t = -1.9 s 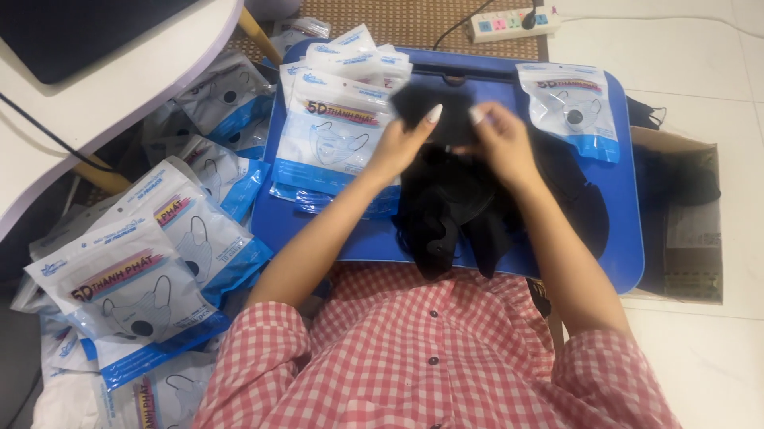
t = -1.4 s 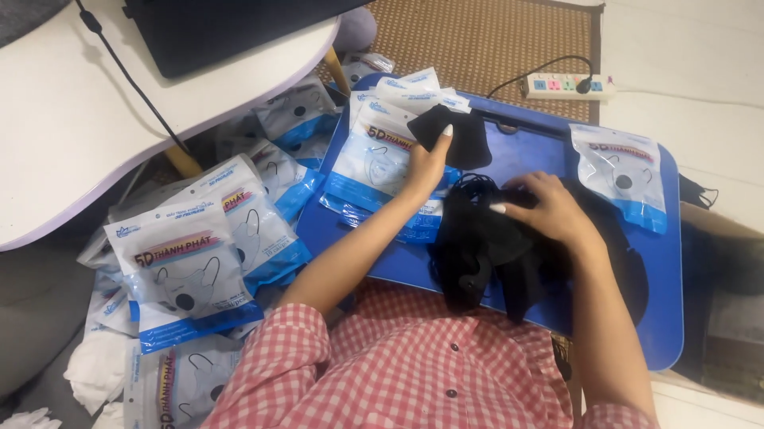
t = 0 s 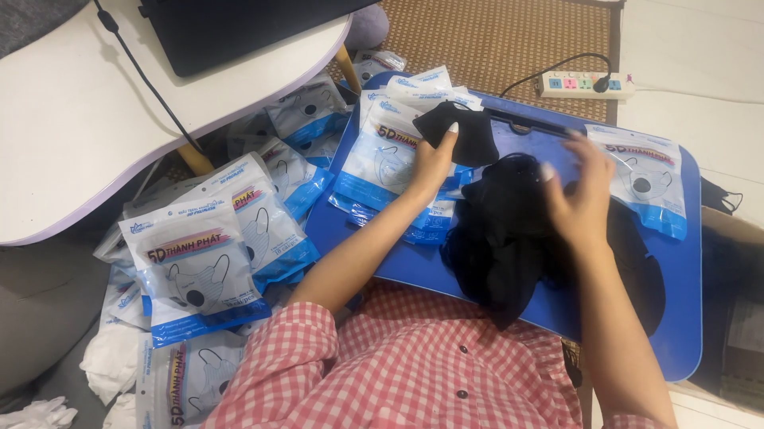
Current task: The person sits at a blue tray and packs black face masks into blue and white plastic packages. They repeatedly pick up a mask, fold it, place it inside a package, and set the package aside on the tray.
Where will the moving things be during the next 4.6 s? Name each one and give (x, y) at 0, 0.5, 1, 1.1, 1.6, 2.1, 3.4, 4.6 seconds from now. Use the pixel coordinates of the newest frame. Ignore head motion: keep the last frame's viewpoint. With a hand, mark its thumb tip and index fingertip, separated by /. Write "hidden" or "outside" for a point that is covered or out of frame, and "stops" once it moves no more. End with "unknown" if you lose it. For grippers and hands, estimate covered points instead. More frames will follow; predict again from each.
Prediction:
stack of folded black masks: (460, 133) (459, 135) (459, 136) (458, 134) (461, 133) (475, 140) (466, 143) (478, 148)
loose pile of black masks: (507, 238) (499, 247) (495, 248) (497, 242) (485, 252) stops
black face mask: hidden hidden (484, 231) (489, 219) (540, 169) (528, 147) hidden hidden
left hand: (457, 127)/(443, 136) (458, 126)/(446, 134) (456, 129)/(447, 135) (456, 127)/(446, 134) (459, 129)/(461, 137) (476, 140)/(475, 159) (456, 129)/(449, 137) (483, 147)/(481, 157)
right hand: (539, 172)/(558, 147) (482, 236)/(475, 202) (488, 222)/(481, 218) (511, 199)/(508, 196) (590, 156)/(588, 158) (566, 168)/(565, 164) (458, 263)/(430, 226) (527, 170)/(538, 157)

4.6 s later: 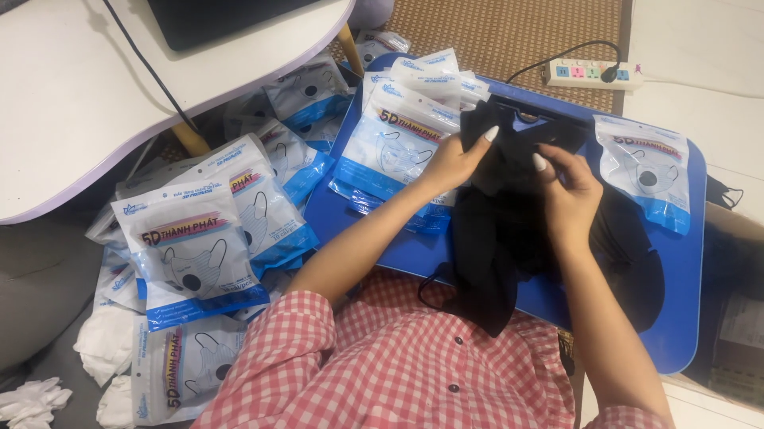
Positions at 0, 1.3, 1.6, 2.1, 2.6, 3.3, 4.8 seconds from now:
stack of folded black masks: (487, 135) (483, 129) (466, 114) (471, 116) stops
black face mask: (531, 149) (511, 155) hidden hidden hidden hidden hidden
left hand: (493, 134)/(489, 144) (484, 129)/(481, 139) (457, 108)/(462, 119) (462, 110)/(464, 122) stops
right hand: (536, 159)/(548, 145) (527, 162)/(551, 141) (482, 210)/(498, 168) (487, 254)/(487, 183) (490, 219)/(487, 184) (493, 209)/(493, 180) (505, 198)/(497, 174)

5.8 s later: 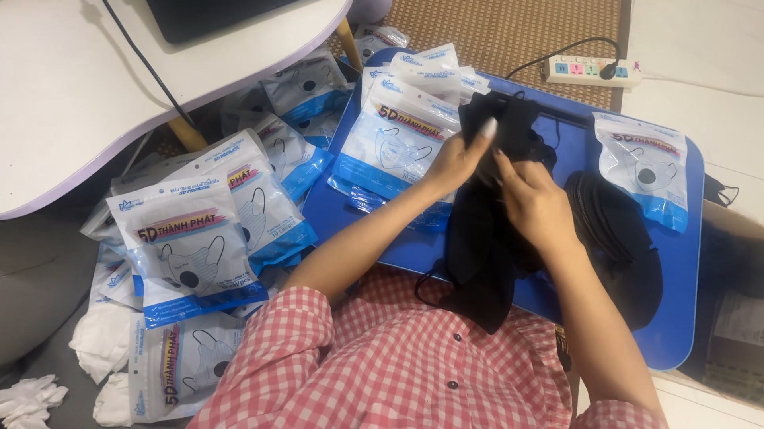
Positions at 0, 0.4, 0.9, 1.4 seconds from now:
stack of folded black masks: (493, 129) (467, 109) stops
left hand: (492, 134)/(492, 145) (461, 110)/(468, 121) (461, 108)/(466, 117) (467, 109)/(470, 134)
right hand: (512, 178)/(499, 157) (501, 199)/(505, 167) (499, 209)/(499, 176) (518, 181)/(509, 173)

